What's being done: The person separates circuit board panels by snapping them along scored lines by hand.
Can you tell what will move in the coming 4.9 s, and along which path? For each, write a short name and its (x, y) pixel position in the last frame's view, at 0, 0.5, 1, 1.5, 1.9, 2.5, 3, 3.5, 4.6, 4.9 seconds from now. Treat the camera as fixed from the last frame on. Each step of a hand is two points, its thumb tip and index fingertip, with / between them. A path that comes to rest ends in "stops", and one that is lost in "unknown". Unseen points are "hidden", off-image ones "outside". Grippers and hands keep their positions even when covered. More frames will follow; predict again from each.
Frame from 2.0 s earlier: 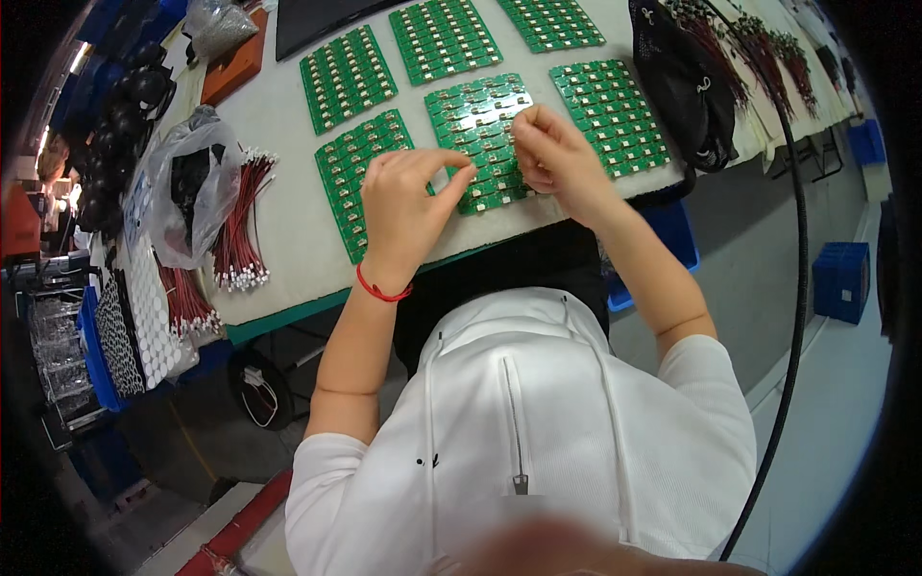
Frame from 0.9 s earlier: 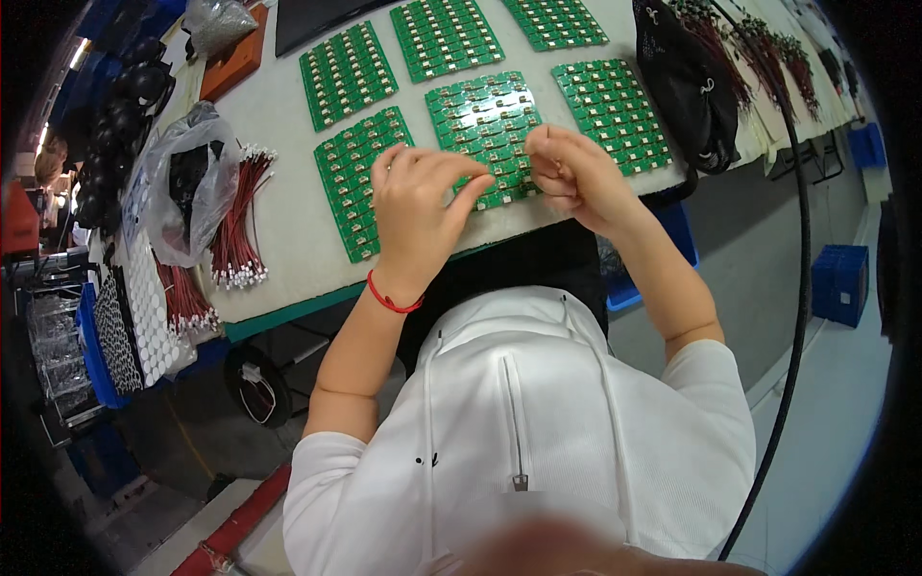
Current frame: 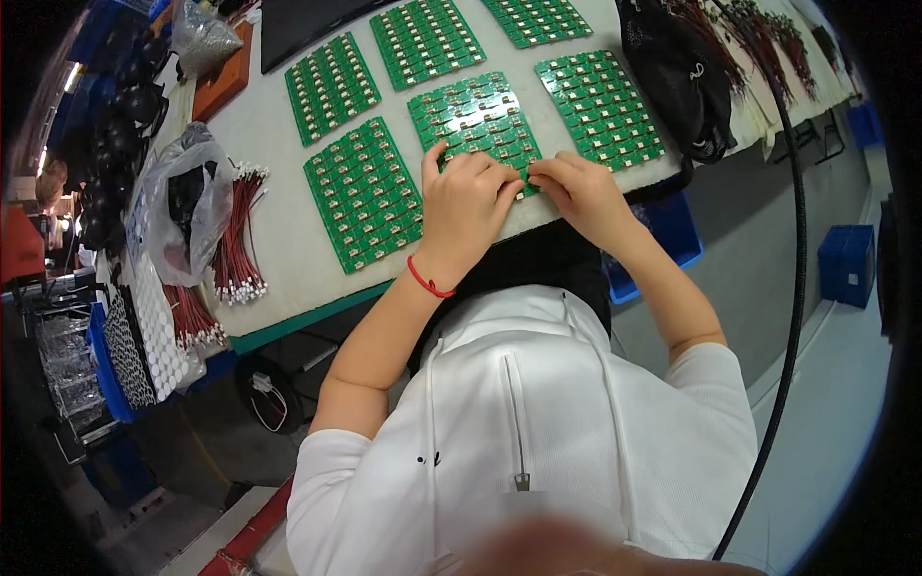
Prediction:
left hand: (519, 186)/(512, 183) (539, 185)/(536, 176) (473, 215)/(464, 208) (474, 217)/(466, 216) (532, 234)/(526, 222) (532, 210)/(535, 199) (524, 200)/(518, 190) (523, 198)/(513, 193) (566, 205)/(567, 181) (475, 181)/(483, 158)
right hand: (536, 183)/(536, 172) (541, 154)/(532, 172) (507, 203)/(509, 195) (505, 209)/(500, 195) (530, 201)/(520, 216) (701, 188)/(690, 200) (620, 213)/(618, 210) (549, 192)/(550, 182) (573, 153)/(554, 164) (565, 101)/(566, 90)

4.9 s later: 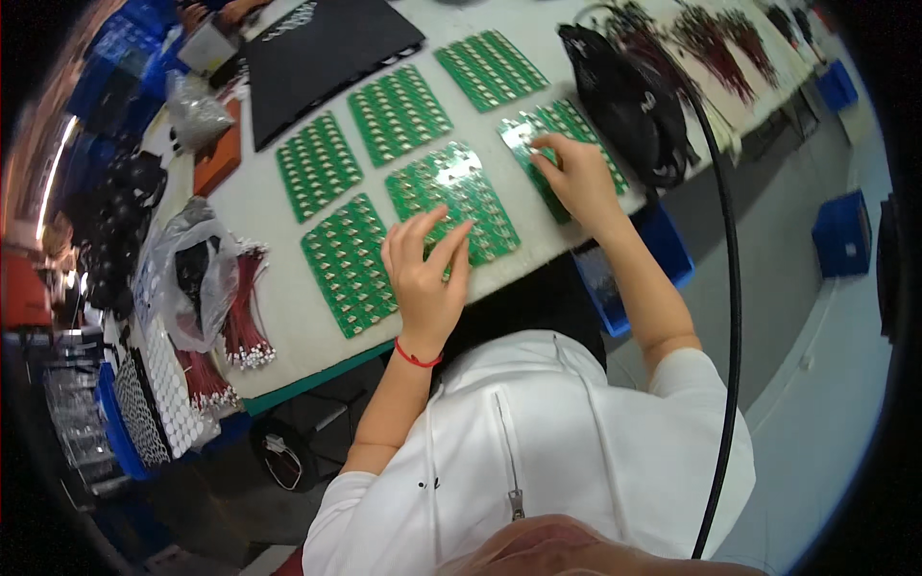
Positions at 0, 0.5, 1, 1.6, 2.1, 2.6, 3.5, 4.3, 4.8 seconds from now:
left hand: (461, 245)/(466, 225) (368, 286)/(366, 272) (363, 296)/(360, 284) (346, 301)/(346, 285) (339, 294)/(333, 278) (430, 277)/(407, 230) (305, 134)/(303, 132) (298, 113)/(298, 108) (315, 115)/(317, 113)
right hand: (538, 159)/(538, 149) (543, 149)/(547, 145) (620, 149)/(613, 157) (694, 242)/(696, 236) (628, 268)/(620, 259) (452, 247)/(451, 191) (319, 114)/(316, 111) (310, 96)/(306, 99) (336, 102)/(346, 102)

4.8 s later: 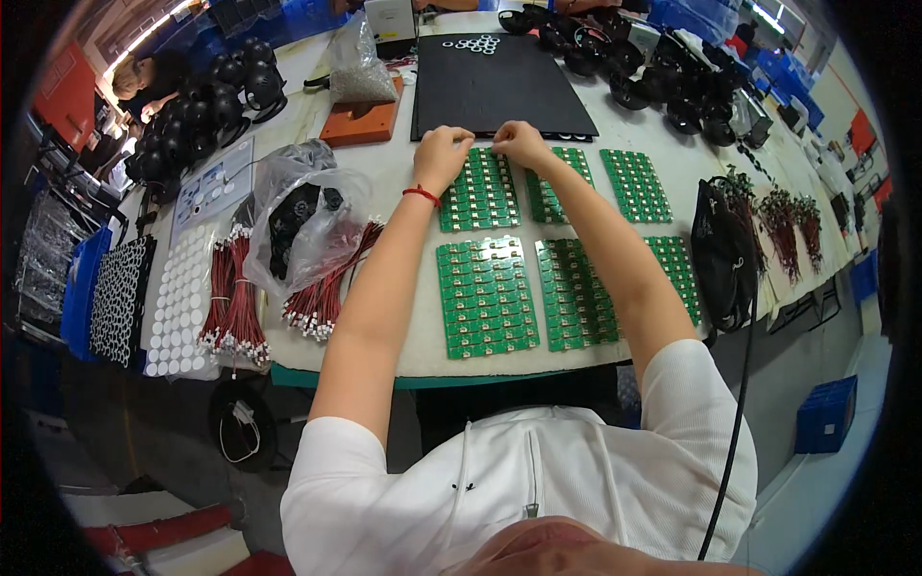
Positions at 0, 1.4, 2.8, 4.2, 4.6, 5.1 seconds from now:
left hand: (470, 140)/(468, 138) (484, 143)/(480, 143) (508, 140)/(507, 139) (447, 154)/(446, 155) (483, 145)/(483, 137) (436, 148)/(433, 146)
right hand: (488, 139)/(493, 143) (508, 115)/(514, 127) (508, 135)/(502, 141) (469, 149)/(464, 146) (473, 131)/(464, 139) (462, 153)/(464, 151)

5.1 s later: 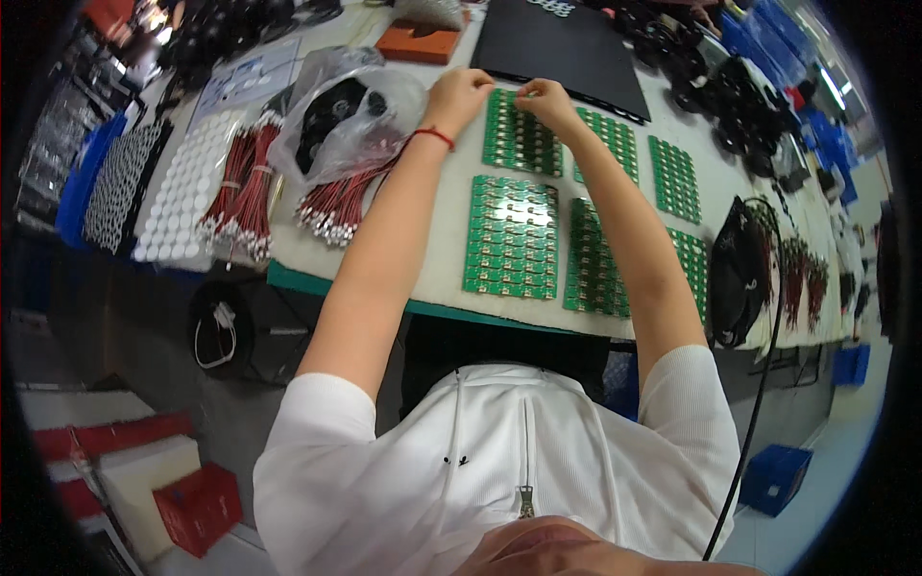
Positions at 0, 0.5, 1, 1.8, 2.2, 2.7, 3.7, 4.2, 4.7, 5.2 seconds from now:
left hand: (497, 84)/(493, 82) (512, 98)/(510, 94) (507, 101)/(503, 102) (546, 100)/(542, 99) (539, 106)/(535, 103) (541, 107)/(539, 108) (520, 85)/(516, 79) (505, 111)/(501, 109) (505, 103)/(501, 102) (553, 95)/(549, 90)
right hand: (518, 97)/(520, 97) (519, 104)/(526, 98) (521, 106)/(525, 102) (544, 88)/(532, 95) (549, 109)/(552, 113) (558, 113)/(556, 108) (541, 79)/(531, 94) (517, 117)/(517, 111) (528, 93)/(526, 96) (560, 82)/(556, 97)

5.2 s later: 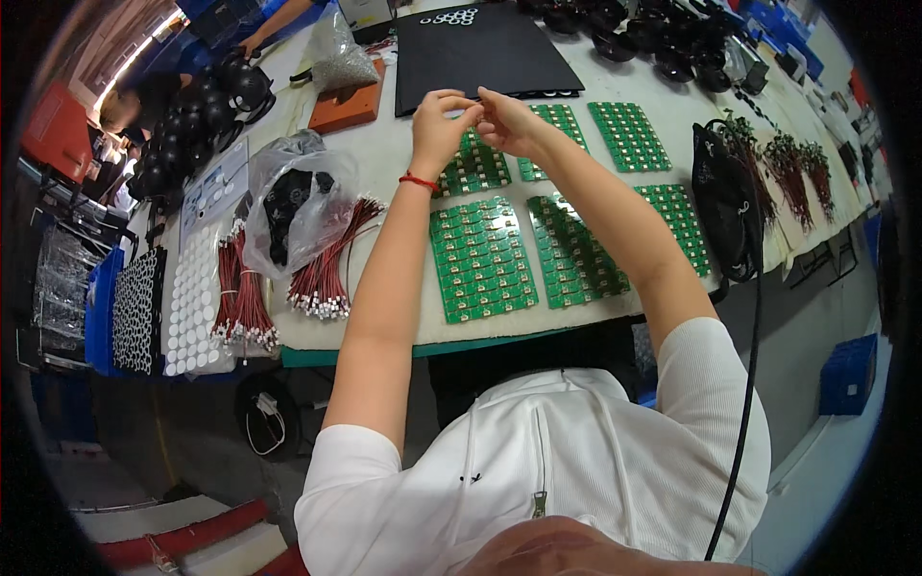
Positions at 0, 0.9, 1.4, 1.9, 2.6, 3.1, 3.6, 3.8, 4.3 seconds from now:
left hand: (474, 109)/(470, 106) (470, 132)/(467, 133) (485, 121)/(481, 118) (477, 143)/(471, 141) (477, 126)/(472, 126) (431, 114)/(432, 112) (437, 151)/(433, 146) (436, 146)/(432, 141) (465, 131)/(459, 122)
right hand: (478, 93)/(479, 109) (489, 136)/(487, 131) (482, 113)/(480, 120) (489, 142)/(491, 136) (491, 116)/(496, 122) (463, 116)/(470, 134) (458, 147)/(458, 144) (458, 145)/(458, 142) (456, 109)/(449, 123)

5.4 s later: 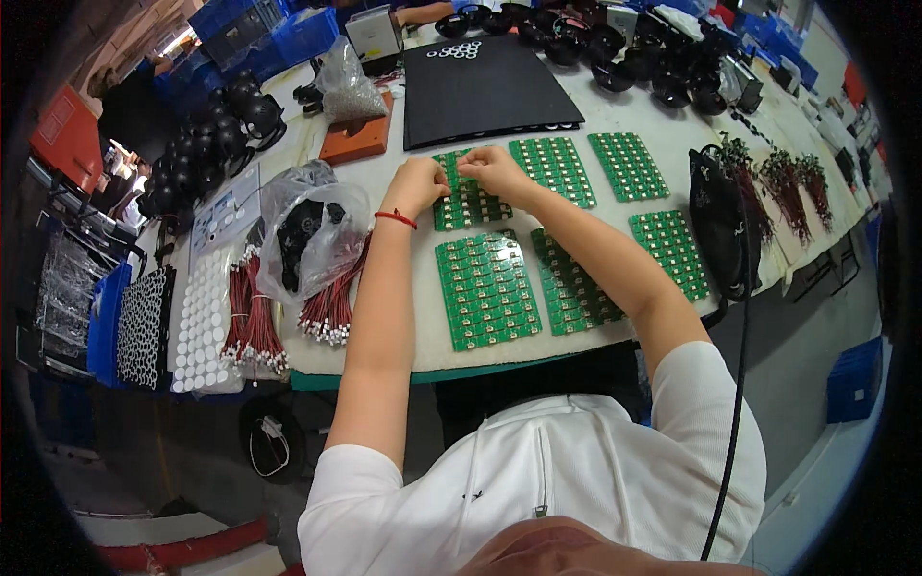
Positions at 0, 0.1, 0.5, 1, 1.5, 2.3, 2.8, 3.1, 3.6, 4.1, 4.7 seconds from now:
left hand: (443, 193)/(439, 188) (443, 192)/(439, 187) (472, 163)/(469, 157) (479, 177)/(478, 174) (473, 181)/(470, 178) (443, 179)/(445, 175) (442, 198)/(439, 192) (441, 196)/(438, 190) (493, 160)/(491, 152) (481, 194)/(479, 189) (489, 165)/(485, 159)
right hand: (460, 170)/(461, 171) (463, 164)/(461, 168) (472, 152)/(468, 159) (493, 168)/(495, 170) (500, 185)/(496, 180) (458, 165)/(464, 174) (463, 196)/(461, 194) (466, 162)/(468, 171) (496, 142)/(495, 154) (500, 189)/(499, 184) (505, 151)/(509, 162)

